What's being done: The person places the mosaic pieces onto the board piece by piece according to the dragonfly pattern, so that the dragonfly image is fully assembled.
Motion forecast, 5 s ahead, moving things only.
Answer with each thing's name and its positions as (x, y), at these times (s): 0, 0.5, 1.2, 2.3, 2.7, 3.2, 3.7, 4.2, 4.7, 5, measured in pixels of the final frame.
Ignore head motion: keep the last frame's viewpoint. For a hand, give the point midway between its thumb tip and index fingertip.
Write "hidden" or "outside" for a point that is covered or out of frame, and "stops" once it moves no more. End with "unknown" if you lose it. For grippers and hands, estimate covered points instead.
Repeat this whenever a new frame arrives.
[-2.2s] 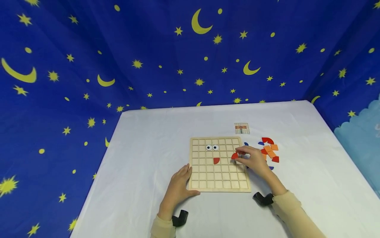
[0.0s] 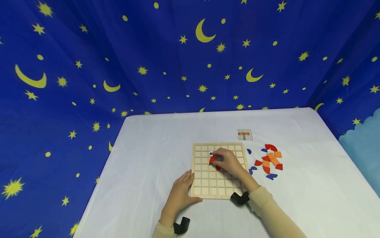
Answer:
right hand: (210, 159) (211, 160) (210, 161) (210, 160) (210, 160) (212, 159) (232, 159) (255, 161) (266, 164) (266, 167)

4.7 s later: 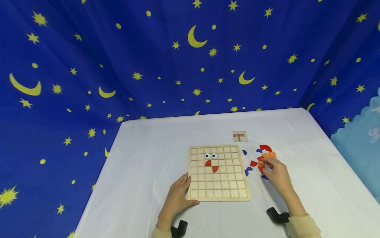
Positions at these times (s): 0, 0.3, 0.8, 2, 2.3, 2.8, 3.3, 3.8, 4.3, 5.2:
red quarter-circle piece: (261, 169) (261, 169) (262, 169) (256, 169) (254, 169) (254, 168) (254, 167) (252, 166) (240, 164) (216, 162)
right hand: (260, 164) (261, 167) (259, 169) (254, 168) (255, 166) (250, 167) (252, 166) (250, 165) (237, 164) (213, 162)

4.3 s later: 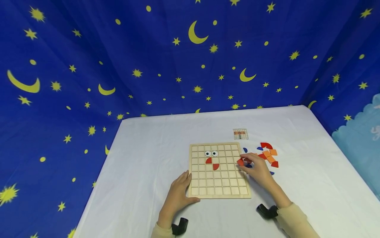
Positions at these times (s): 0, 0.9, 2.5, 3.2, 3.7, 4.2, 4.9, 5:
red quarter-circle piece: (240, 162) (217, 160) stops
right hand: (238, 162) (214, 160) (213, 161) (212, 162) (218, 157) (245, 145) (270, 144) (269, 145)

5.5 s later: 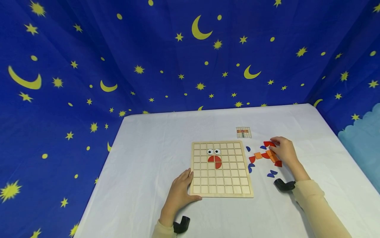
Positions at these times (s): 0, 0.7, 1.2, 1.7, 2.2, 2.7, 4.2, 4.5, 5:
red quarter-circle piece: (272, 144) (271, 144) (272, 143) (271, 144) (265, 144) (237, 154) (215, 143) stops
wooden grid board: (220, 169) (220, 169) (220, 169) (220, 169) (220, 169) (220, 169) (222, 150) (223, 143) (223, 142)
right hand: (270, 144) (273, 142) (269, 142) (270, 143) (264, 144) (235, 154) (239, 148) (261, 149) (251, 158)

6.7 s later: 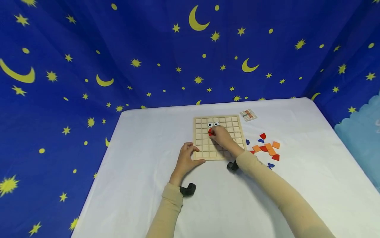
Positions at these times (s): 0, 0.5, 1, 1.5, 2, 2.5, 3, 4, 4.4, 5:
orange square piece: (268, 147) (268, 147) (268, 147) (268, 147) (270, 147) (269, 147) (269, 147) (268, 146) (258, 138) (242, 132)
right hand: (209, 136) (209, 135) (250, 140) (269, 147) (267, 147) (268, 146) (265, 146) (265, 146) (256, 138) (240, 132)

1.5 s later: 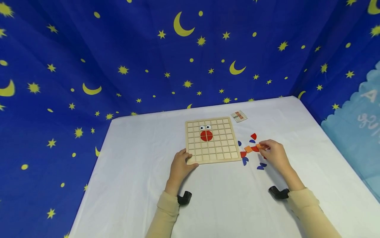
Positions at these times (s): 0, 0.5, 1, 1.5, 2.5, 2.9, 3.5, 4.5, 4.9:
orange square piece: (260, 146) (260, 147) (260, 147) (260, 147) (259, 146) (249, 139) (233, 133) (214, 132) (214, 132)
right hand: (259, 147) (257, 147) (258, 146) (255, 146) (256, 146) (246, 138) (231, 133) (213, 132) (212, 132)

